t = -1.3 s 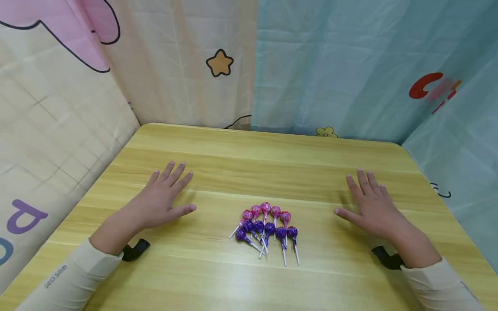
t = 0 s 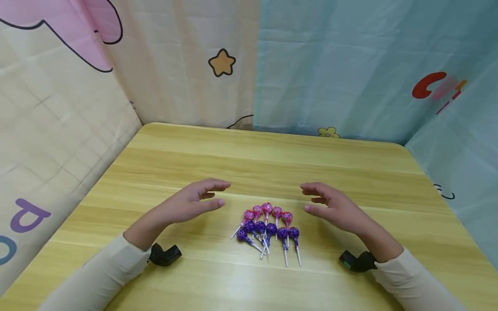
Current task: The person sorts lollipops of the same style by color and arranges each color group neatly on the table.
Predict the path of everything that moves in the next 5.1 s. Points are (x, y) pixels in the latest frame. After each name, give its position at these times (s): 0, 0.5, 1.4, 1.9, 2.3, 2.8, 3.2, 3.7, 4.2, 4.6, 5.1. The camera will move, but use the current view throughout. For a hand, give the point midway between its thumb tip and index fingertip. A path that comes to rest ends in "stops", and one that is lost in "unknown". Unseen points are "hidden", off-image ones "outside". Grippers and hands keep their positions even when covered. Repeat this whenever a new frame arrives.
pink lollipop: (244, 221) (244, 221) (244, 221) (244, 222) (245, 220) (243, 220) (243, 214) (249, 194) (249, 168) (245, 156) (244, 158)
left hand: (225, 195) (237, 200) (251, 206) (249, 212) (249, 215) (248, 217) (247, 208) (251, 188) (251, 161) (247, 149) (244, 152)
right hand: (301, 198) (286, 211) (285, 217) stops

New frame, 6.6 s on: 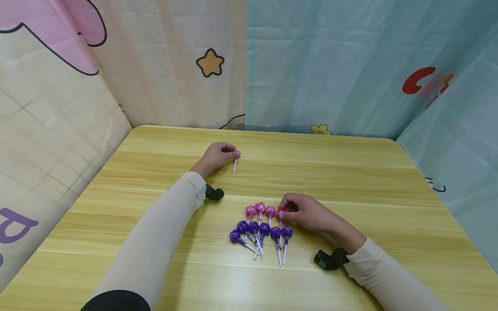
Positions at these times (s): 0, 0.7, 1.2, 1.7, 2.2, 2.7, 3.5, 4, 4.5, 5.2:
pink lollipop: (280, 220) (280, 220) (279, 220) (280, 219) (280, 220) (280, 219) (281, 211) (277, 197) (271, 183) (260, 168)
left hand: (236, 152) (233, 151) (246, 178) (252, 208) (252, 213) stops
right hand: (279, 216) (279, 216) (278, 216) (278, 216) (278, 216) (278, 215) (279, 205) (275, 190) (269, 177) (258, 161)

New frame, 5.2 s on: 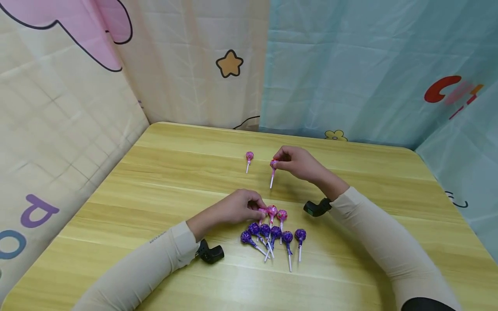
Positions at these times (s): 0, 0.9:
pink lollipop: (273, 171) (257, 160)
right hand: (271, 164) (256, 152)

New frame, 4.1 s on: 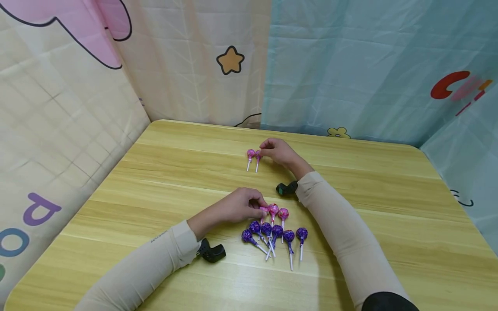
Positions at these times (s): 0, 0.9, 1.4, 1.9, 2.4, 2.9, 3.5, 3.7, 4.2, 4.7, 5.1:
right hand: (258, 150) (270, 162) (273, 176) (276, 196) (279, 211) (279, 215) stops

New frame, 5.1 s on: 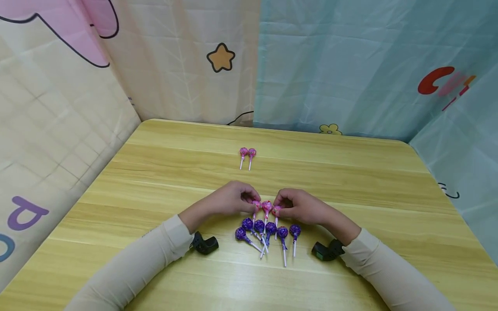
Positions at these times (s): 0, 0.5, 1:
pink lollipop: (256, 211) (256, 203) (259, 190)
left hand: (256, 209) (257, 198) (260, 183)

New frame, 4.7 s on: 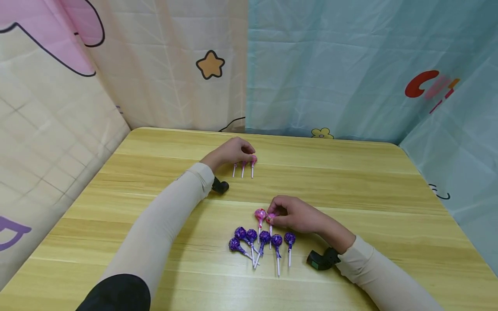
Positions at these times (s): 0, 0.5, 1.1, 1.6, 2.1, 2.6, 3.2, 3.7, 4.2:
pink lollipop: (271, 225) (271, 225) (271, 225) (270, 225) (270, 225) (271, 225) (271, 224) (272, 210) (271, 187)
left hand: (254, 158) (254, 154) (257, 179) (259, 206) (261, 214) stops
right hand: (268, 220) (267, 221) (268, 220) (267, 220) (267, 221) (267, 221) (268, 219) (269, 204) (268, 181)

